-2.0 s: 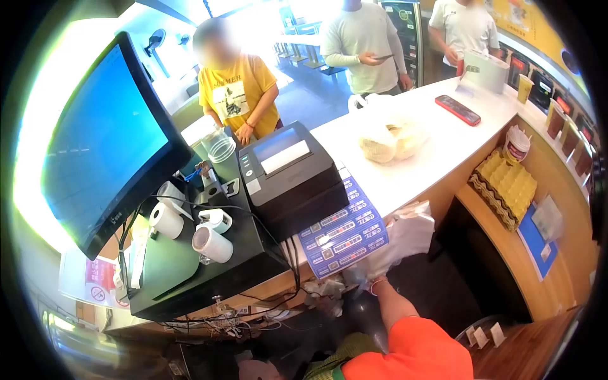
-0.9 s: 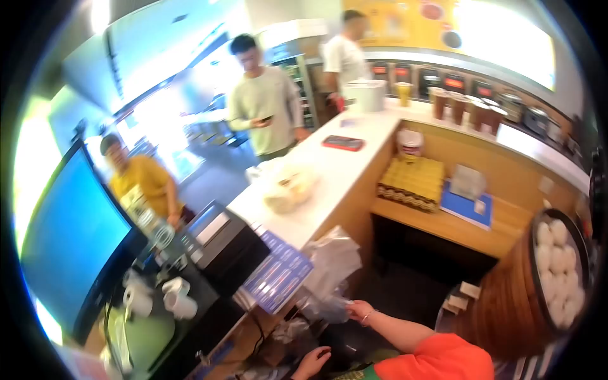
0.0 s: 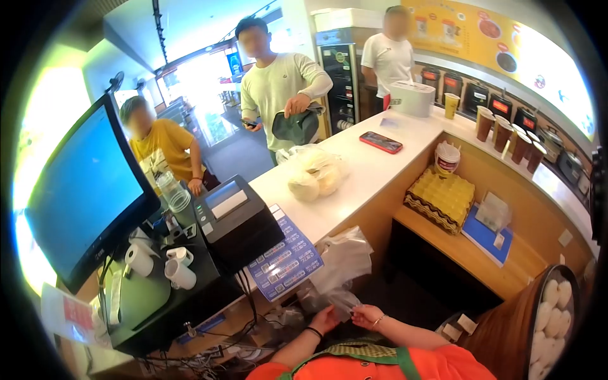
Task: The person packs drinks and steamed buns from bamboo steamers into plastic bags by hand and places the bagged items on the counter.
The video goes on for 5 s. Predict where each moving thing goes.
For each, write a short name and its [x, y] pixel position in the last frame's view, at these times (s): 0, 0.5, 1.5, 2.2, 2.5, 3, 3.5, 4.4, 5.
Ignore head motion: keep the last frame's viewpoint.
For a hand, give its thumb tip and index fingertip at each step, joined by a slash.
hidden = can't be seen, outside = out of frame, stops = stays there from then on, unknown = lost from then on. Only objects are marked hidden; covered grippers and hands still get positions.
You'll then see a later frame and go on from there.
thin clear plastic bag: [340, 304] [336, 311] [333, 316] stops
left hand: [330, 304]/[340, 306] [316, 314]/[319, 313] [316, 308]/[322, 309] [317, 303]/[320, 304] [314, 304]/[317, 305] [315, 304]/[316, 305] [314, 301]/[313, 304] [319, 303]/[321, 302] [316, 302]/[321, 302]
right hand: [353, 309]/[356, 310] [349, 313]/[350, 314] [375, 308]/[375, 310] [501, 193]/[512, 180] [478, 213]/[479, 209] [373, 357]/[371, 358] unknown

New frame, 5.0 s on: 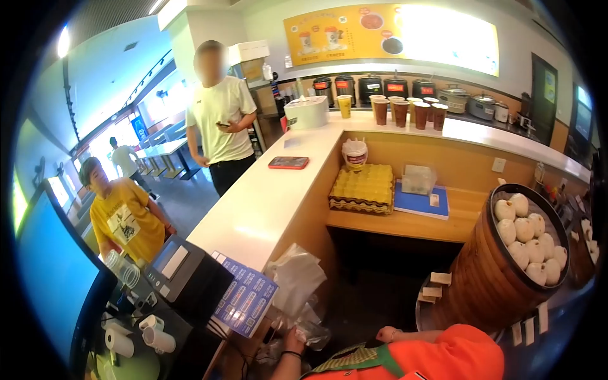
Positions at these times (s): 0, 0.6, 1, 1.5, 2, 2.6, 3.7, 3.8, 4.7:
left hand: [293, 326]/[297, 324] [296, 330]/[297, 329] [303, 331]/[305, 333] [306, 329]/[314, 334] [297, 343]/[292, 345] [285, 335]/[283, 335] [294, 339]/[293, 340] [304, 336]/[303, 336] [343, 165]/[334, 161]
right hand: [374, 340]/[376, 338] [384, 224]/[389, 215] [328, 325]/[326, 324] [320, 344]/[315, 342] [339, 349]/[333, 344] [346, 337]/[340, 332] [327, 313]/[322, 313] [328, 305]/[322, 304] [356, 154]/[354, 157]

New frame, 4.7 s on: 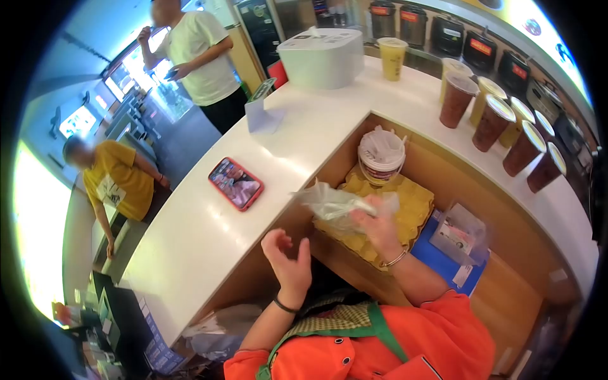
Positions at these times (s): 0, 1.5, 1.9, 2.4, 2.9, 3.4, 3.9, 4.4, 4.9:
sealed cup of yellow drink: [391, 59] [391, 59] [391, 56] [363, 61] [234, 203] [156, 254] [165, 269] stops
narrow clear plastic cup bag: [340, 204] [346, 215] [351, 216] [348, 175] [235, 242] [162, 267] stops
left hand: [309, 238]/[293, 227] [341, 217]/[341, 210] [317, 209]/[319, 202] [314, 176]/[315, 180] [199, 238]/[206, 230] [132, 281]/[125, 269] outside unknown
right hand: [350, 216]/[348, 216] [366, 227]/[364, 221] [383, 55]/[410, 43] [366, 51]/[353, 49] [218, 251]/[208, 226] [166, 277]/[159, 237] [215, 343]/[219, 339] outside unknown

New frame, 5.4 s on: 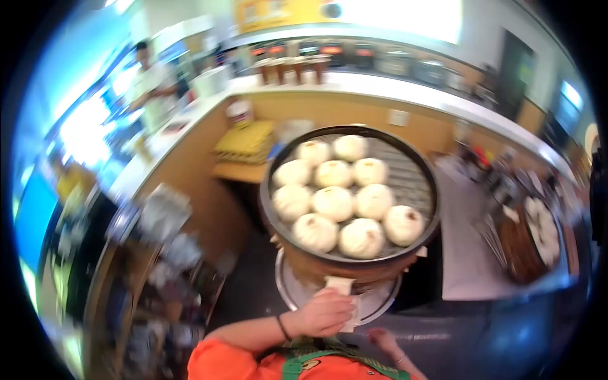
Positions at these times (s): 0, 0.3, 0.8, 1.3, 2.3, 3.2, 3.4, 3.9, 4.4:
white steamed bun: [333, 174] [333, 174] [333, 174] [333, 174] [333, 174] [333, 174] [333, 174] [333, 174] [309, 177]
clear plastic bag with handles: hidden hidden hidden hidden [166, 241] [198, 244] [206, 266] [283, 221] [306, 170]
left hand: [342, 321]/[351, 316] [306, 313]/[306, 293] [173, 262]/[171, 261] [172, 265]/[172, 265] [168, 243]/[172, 245] [188, 247]/[191, 247] [177, 260]/[182, 260] [239, 292]/[254, 290] [243, 259]/[253, 248]
right hand: [373, 330]/[370, 335] [359, 339]/[355, 339] [289, 349]/[289, 349] [260, 324]/[263, 324] [227, 299]/[229, 295] [201, 259]/[205, 262] [214, 253]/[209, 255] [265, 221]/[270, 213] [274, 165]/[282, 178]

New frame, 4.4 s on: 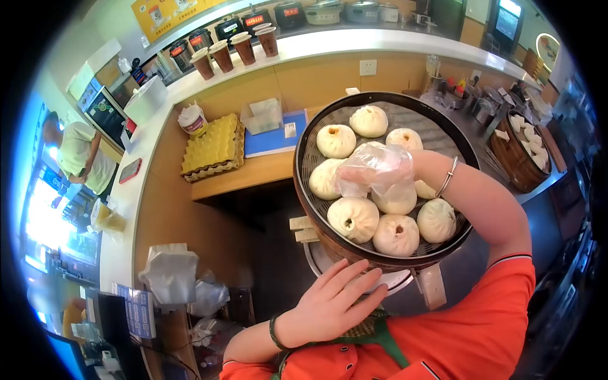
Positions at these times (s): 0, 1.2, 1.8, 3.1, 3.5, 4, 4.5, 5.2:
white steamed bun: [362, 174] [182, 283] [130, 169] [126, 198] stops
narrow clear plastic cup bag: [107, 220] [107, 220] [107, 220] [107, 220] [107, 220] [102, 218] [101, 218] [97, 212]
clear plastic bag with handles: [376, 171] [163, 280] [126, 189] [127, 194] stops
left hand: [365, 305]/[380, 291] [142, 286]/[136, 286] [109, 226]/[105, 221] [75, 218]/[75, 219] [86, 225]/[81, 215] [81, 222]/[81, 219] [86, 227]/[85, 223] [92, 216]/[88, 213]
right hand: [342, 181]/[348, 190] [151, 284]/[155, 281] [120, 167]/[118, 166] [82, 178]/[83, 177] [124, 100]/[126, 88] [126, 102]/[127, 93] [125, 102]/[126, 93] [130, 101]/[131, 93]

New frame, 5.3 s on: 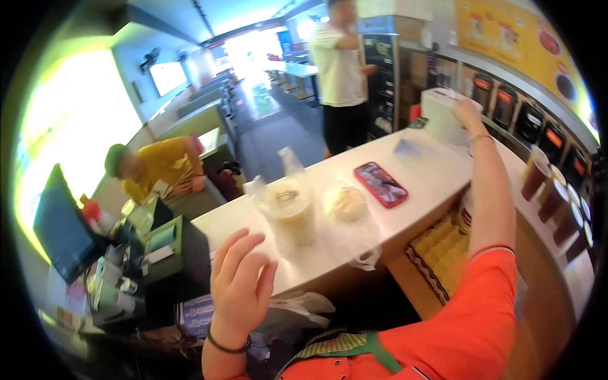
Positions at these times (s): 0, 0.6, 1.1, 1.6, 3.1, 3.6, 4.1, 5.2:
left hand: [269, 265]/[264, 260] [263, 224]/[268, 213] [288, 280]/[293, 246] [291, 295]/[295, 264] [258, 225]/[264, 209] [255, 225]/[256, 218] [248, 217]/[252, 215] [277, 321]/[276, 319]
right hand: [454, 108]/[456, 110] [456, 110]/[456, 109] [452, 114]/[454, 112] [450, 121]/[452, 124] [299, 198]/[285, 192] [286, 225]/[270, 204] [287, 214]/[279, 188] [350, 206]/[350, 191]

